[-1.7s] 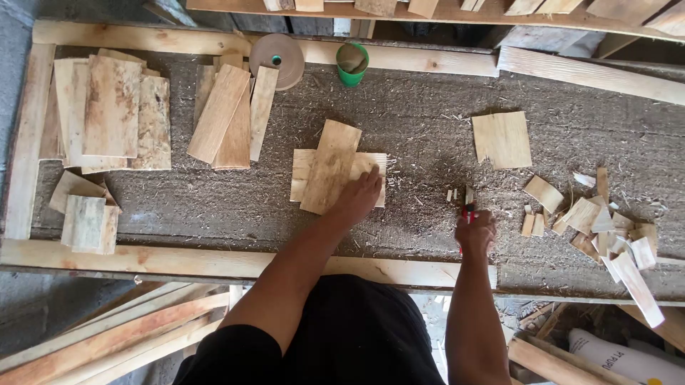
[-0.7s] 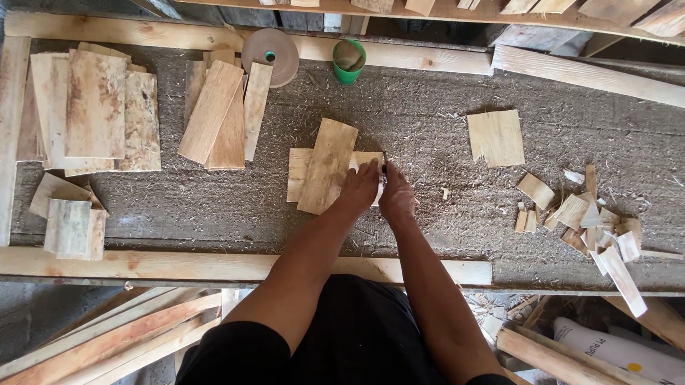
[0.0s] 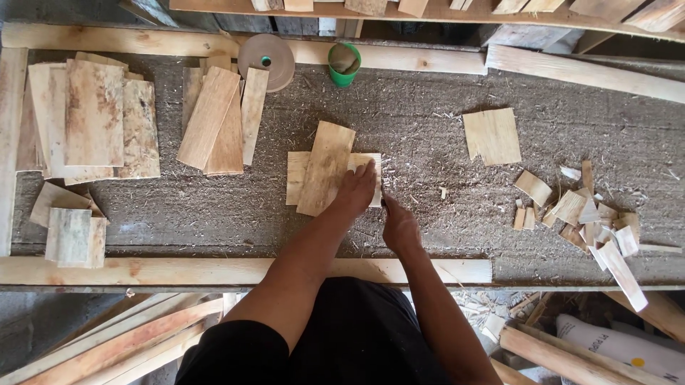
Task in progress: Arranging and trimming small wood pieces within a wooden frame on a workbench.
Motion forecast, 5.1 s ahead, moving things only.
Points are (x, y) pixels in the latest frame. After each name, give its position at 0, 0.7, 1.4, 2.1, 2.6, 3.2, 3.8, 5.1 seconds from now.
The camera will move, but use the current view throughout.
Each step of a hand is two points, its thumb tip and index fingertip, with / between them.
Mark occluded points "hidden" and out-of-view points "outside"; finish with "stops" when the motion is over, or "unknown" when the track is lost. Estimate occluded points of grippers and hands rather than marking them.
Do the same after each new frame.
red utility knife: (385, 203) (430, 215) (432, 227) stops
brown-stained wood veneer piece: (325, 168) (334, 173) (345, 185) (430, 196) (443, 185) (388, 170) (353, 166) (352, 169)
pale cracked wood veneer piece: (351, 171) (353, 185) (353, 185) (334, 183) (341, 180) (350, 171) (375, 161) (374, 166)
left hand: (366, 186)/(373, 170) (310, 196)/(303, 184) (327, 228)/(323, 220) (308, 196)/(299, 156) (308, 199)/(306, 195) (327, 196)/(327, 192) (329, 197)/(327, 192) (332, 201)/(326, 191)
right hand: (390, 210)/(386, 196) (430, 225)/(434, 222) (362, 219)/(358, 218) (432, 237)/(429, 233) (436, 230)/(434, 225) (392, 215)/(396, 209) (360, 206)/(369, 197) (358, 207)/(364, 207)

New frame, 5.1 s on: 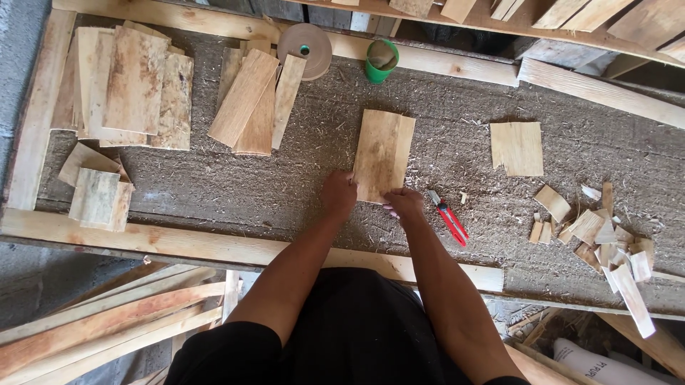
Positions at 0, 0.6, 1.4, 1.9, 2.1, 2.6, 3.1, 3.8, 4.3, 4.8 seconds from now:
left hand: (357, 186)/(352, 175) (356, 183)/(354, 171) (358, 180)/(352, 175) (362, 182)/(354, 175) (365, 182)/(356, 174) (363, 182)/(354, 174) (358, 201)/(352, 178) (357, 197)/(352, 177) (356, 198)/(354, 179) (349, 173)/(352, 170)

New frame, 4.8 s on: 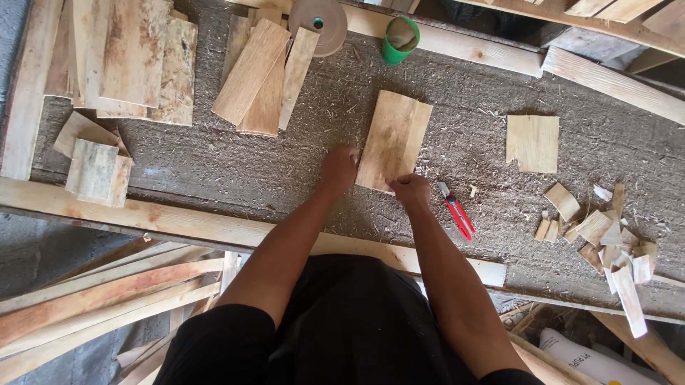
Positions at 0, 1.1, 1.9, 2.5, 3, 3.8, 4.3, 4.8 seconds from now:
red utility knife: (457, 212) (457, 212) (457, 212) (457, 212) (457, 212) (457, 212) (457, 212) (452, 199)
left hand: (353, 158)/(357, 155) (388, 137)/(396, 97) (389, 134)/(391, 121) (393, 167)/(407, 124) (394, 165)/(408, 124) stops
right hand: (388, 181)/(397, 186) (389, 183)/(397, 188) (389, 185)/(397, 188) (387, 183)/(396, 186) (388, 183)/(395, 188) (389, 183)/(395, 186) (423, 188)/(422, 187) (448, 210)/(460, 204)

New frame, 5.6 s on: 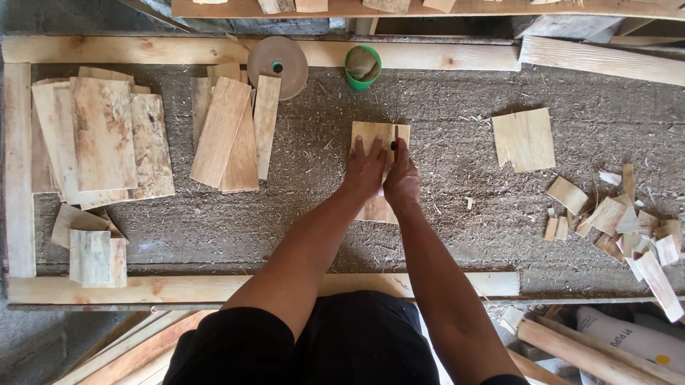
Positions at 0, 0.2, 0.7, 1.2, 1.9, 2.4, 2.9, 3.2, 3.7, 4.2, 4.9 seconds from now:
red utility knife: (396, 145) (394, 145) (392, 145) (393, 153) (391, 170) (391, 184) (390, 196) (389, 206) (387, 218) (386, 228) (399, 206)
left hand: (375, 180)/(384, 147) (377, 181)/(384, 144) (378, 186)/(384, 146) (380, 180)/(385, 143) (382, 186)/(385, 141) stops
right hand: (398, 162)/(402, 136) (395, 163)/(402, 139) (394, 166)/(398, 142) (398, 167)/(396, 148) (396, 183)/(393, 161) (396, 199)/(396, 179) (392, 214)/(395, 193) (394, 224)/(395, 203) (393, 241)/(394, 215) (391, 252)/(393, 223) (401, 223)/(404, 199)

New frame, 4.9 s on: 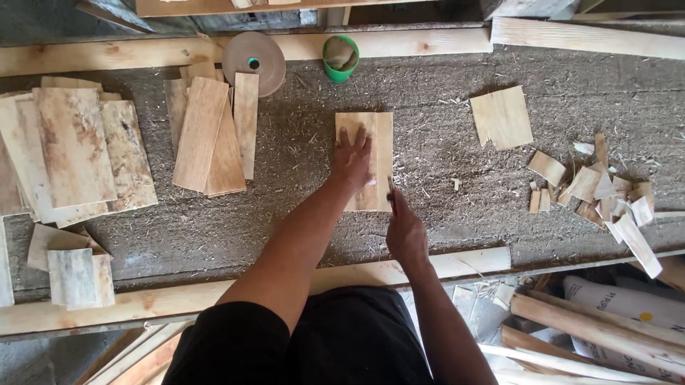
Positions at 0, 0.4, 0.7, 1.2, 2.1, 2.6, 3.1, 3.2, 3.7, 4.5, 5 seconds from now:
red utility knife: (392, 198) (376, 133) (377, 130) (378, 132) (377, 140) (378, 162) (378, 192) (378, 196) (379, 242) (375, 133) (374, 132)
right hand: (395, 215)/(396, 191) (384, 149)/(384, 126) (384, 150)/(386, 124) (387, 148)/(384, 125) (383, 150)/(379, 137) (385, 174)/(379, 157) (387, 205)/(381, 188) (386, 210)/(383, 193) (388, 264)/(383, 235) (381, 151)/(381, 129) (380, 141)/(376, 126)

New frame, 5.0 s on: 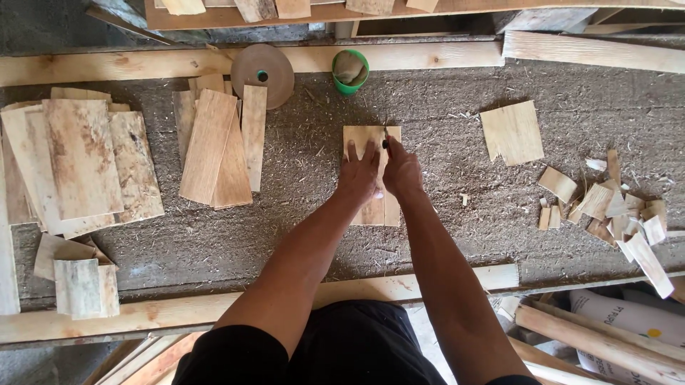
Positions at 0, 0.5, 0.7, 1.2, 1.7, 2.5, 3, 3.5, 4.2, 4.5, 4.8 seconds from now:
red utility knife: (386, 144) (389, 168) (388, 171) (392, 195) (398, 237) (468, 205) (490, 206) (477, 208) (397, 207) (452, 216) (509, 222)
brown-stained wood veneer piece: (364, 175) (366, 177) (365, 176) (368, 176) (369, 170) (364, 189) (359, 193) (322, 199) (331, 212) (385, 239) (431, 242)
pale cracked wood veneer piece: (394, 134) (394, 134) (394, 134) (394, 134) (394, 134) (394, 134) (394, 134) (394, 134) (394, 134) (394, 134) (343, 222)
narrow wood veneer strip: hidden hidden hidden (398, 170) (398, 170) (436, 186) (468, 188) (476, 199) (493, 247) stops
left hand: (378, 197)/(376, 147) (379, 200)/(377, 149) (381, 200)/(378, 149) (384, 196)/(381, 146) (380, 185)/(382, 139) (372, 170)/(371, 158) (354, 170)/(348, 145) (279, 196)/(274, 197) (283, 215)/(280, 213) (327, 251)/(324, 249) (359, 232)/(360, 221)
right hand: (392, 154)/(389, 139) (393, 177)/(388, 161) (395, 185)/(389, 167) (398, 209)/(397, 189) (402, 252)/(401, 228) (439, 223)/(454, 213) (457, 221)/(475, 215) (444, 222)/(463, 212) (379, 225)/(383, 215) (436, 233)/(437, 235) (485, 238)/(491, 235)

